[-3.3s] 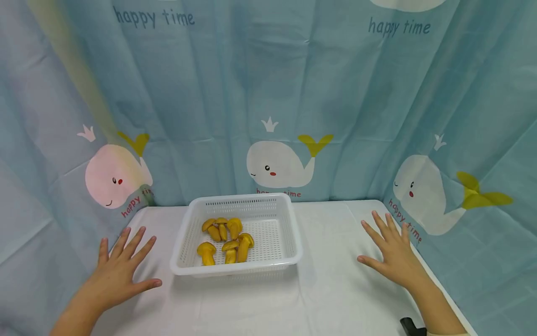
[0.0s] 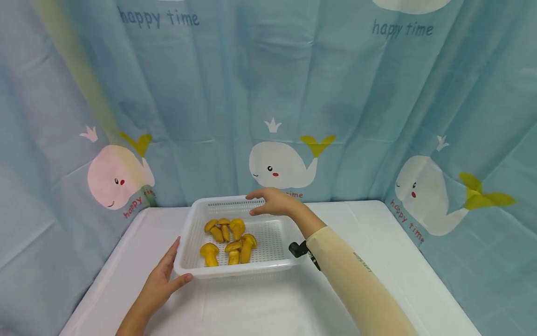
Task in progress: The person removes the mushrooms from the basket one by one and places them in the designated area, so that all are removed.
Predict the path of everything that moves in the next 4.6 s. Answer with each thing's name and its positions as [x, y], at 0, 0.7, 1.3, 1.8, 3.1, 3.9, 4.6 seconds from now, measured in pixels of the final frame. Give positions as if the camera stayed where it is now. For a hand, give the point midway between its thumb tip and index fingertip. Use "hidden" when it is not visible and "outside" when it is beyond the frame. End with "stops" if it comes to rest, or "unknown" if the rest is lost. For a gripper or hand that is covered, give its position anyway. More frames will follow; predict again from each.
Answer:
yellow mushroom: [237, 228] [237, 228] [237, 228] [236, 228] [240, 208] [270, 206] [302, 209]
right hand: [242, 207] [236, 216] [233, 224] [231, 225] [233, 198] [266, 197] [298, 199]

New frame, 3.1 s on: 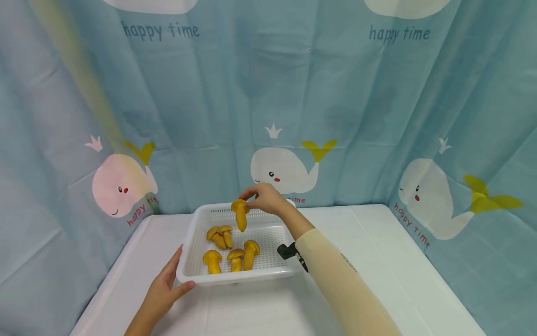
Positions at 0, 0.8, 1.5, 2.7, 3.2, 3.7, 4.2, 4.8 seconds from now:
yellow mushroom: [241, 214] [270, 211] [303, 213] [321, 229] [320, 236] [318, 241] stops
right hand: [235, 204] [267, 202] [300, 204] [319, 222] [318, 228] [315, 233] stops

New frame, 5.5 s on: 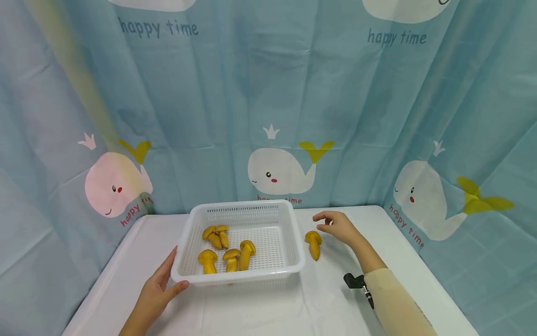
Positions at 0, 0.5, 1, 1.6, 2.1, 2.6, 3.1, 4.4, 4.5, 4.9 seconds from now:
right hand: [311, 225] [301, 210] [280, 202] [252, 201] [234, 206] [223, 212] [216, 218] [213, 233] stops

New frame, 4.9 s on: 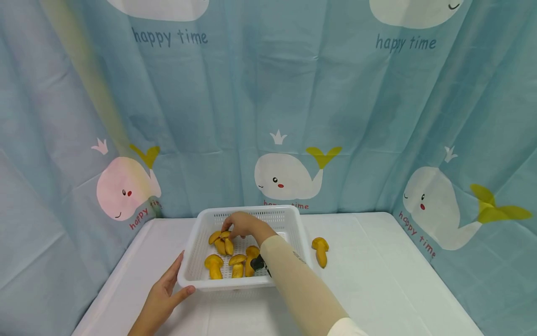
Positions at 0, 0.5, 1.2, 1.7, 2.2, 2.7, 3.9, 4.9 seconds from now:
slim yellow mushroom: [228, 242] [227, 233] [233, 228] [249, 233] [274, 240] [303, 247] [338, 245] [342, 252]
right hand: [218, 238] [217, 230] [224, 221] [241, 224] [266, 231] [297, 237] [334, 238] [338, 246]

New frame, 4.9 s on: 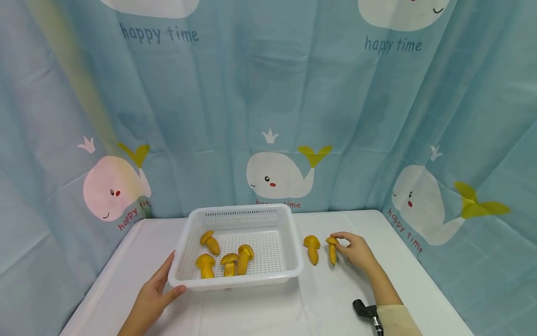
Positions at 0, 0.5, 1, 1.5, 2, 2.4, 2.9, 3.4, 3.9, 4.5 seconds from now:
right hand: [329, 243] [328, 246] [327, 247] [330, 246] [330, 243] [324, 236] [309, 220] [281, 206] [253, 202] [221, 208]

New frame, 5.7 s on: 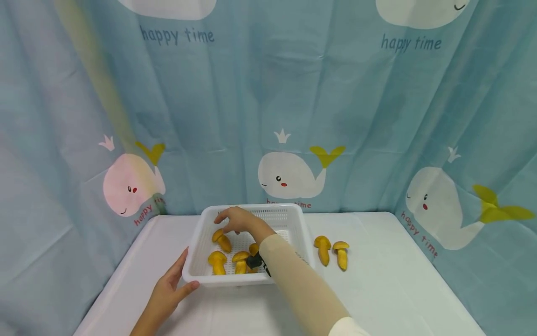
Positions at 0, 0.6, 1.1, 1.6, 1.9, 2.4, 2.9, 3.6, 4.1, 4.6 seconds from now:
yellow mushroom: [222, 240] [222, 241] [222, 243] [220, 234] [221, 228] [228, 220] [252, 227] [289, 245] [315, 255] [326, 249]
right hand: [211, 230] [213, 236] [212, 239] [210, 230] [211, 223] [219, 214] [245, 219] [283, 236] [311, 246] [326, 242]

